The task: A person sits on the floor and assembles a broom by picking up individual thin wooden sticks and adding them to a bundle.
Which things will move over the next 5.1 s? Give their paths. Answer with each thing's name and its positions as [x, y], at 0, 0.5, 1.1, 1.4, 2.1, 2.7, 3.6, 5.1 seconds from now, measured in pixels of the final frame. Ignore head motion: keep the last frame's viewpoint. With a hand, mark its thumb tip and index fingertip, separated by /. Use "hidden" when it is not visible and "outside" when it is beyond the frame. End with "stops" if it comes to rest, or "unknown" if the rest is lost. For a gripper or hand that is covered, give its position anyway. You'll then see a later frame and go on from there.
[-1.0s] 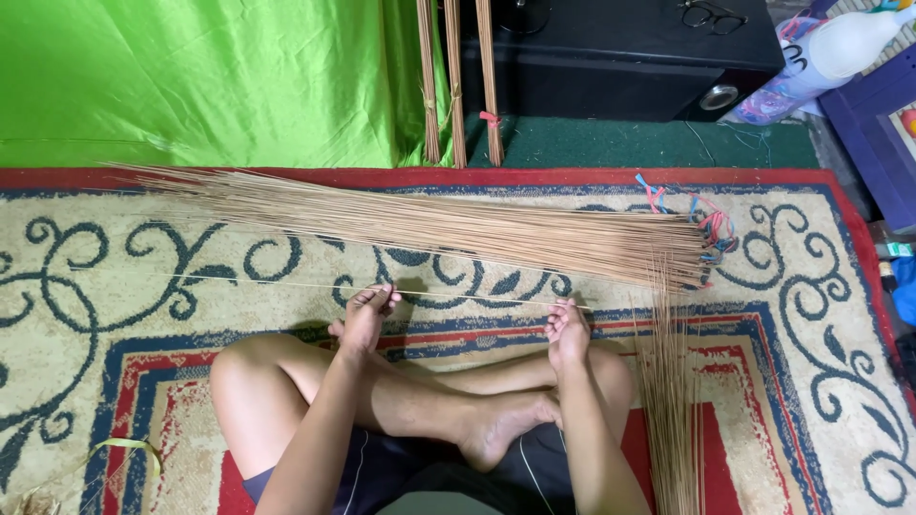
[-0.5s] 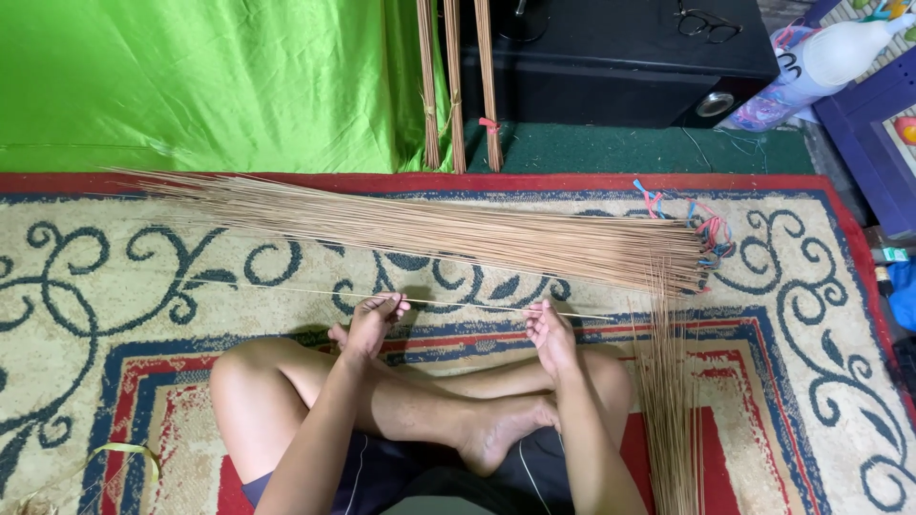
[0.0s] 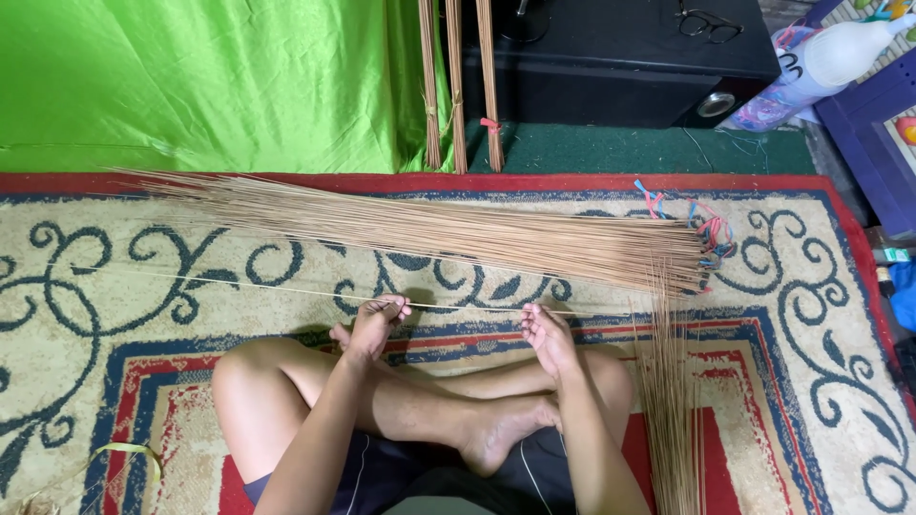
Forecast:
thin wooden stick: [384, 300] [391, 301] [402, 299] [407, 303] [426, 300] stops
right hand: [534, 305]/[525, 305] [544, 302]/[528, 303] [541, 302]/[526, 304] [532, 307]/[526, 307] [547, 303]/[535, 305] [557, 305]/[545, 302] [557, 303]/[547, 302] [542, 311]/[541, 301]

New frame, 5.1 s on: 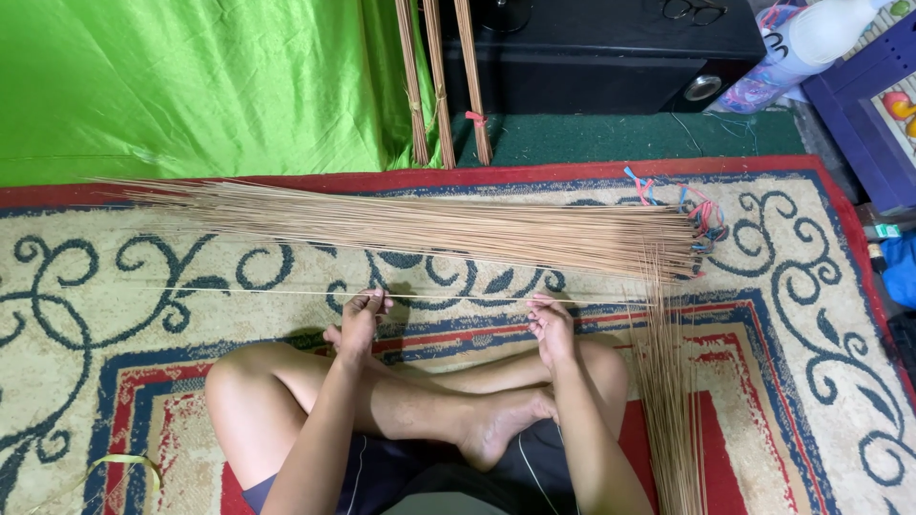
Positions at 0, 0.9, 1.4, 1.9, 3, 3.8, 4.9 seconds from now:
thin wooden stick: [415, 296] [417, 302] [427, 300] [426, 306] [431, 297] stops

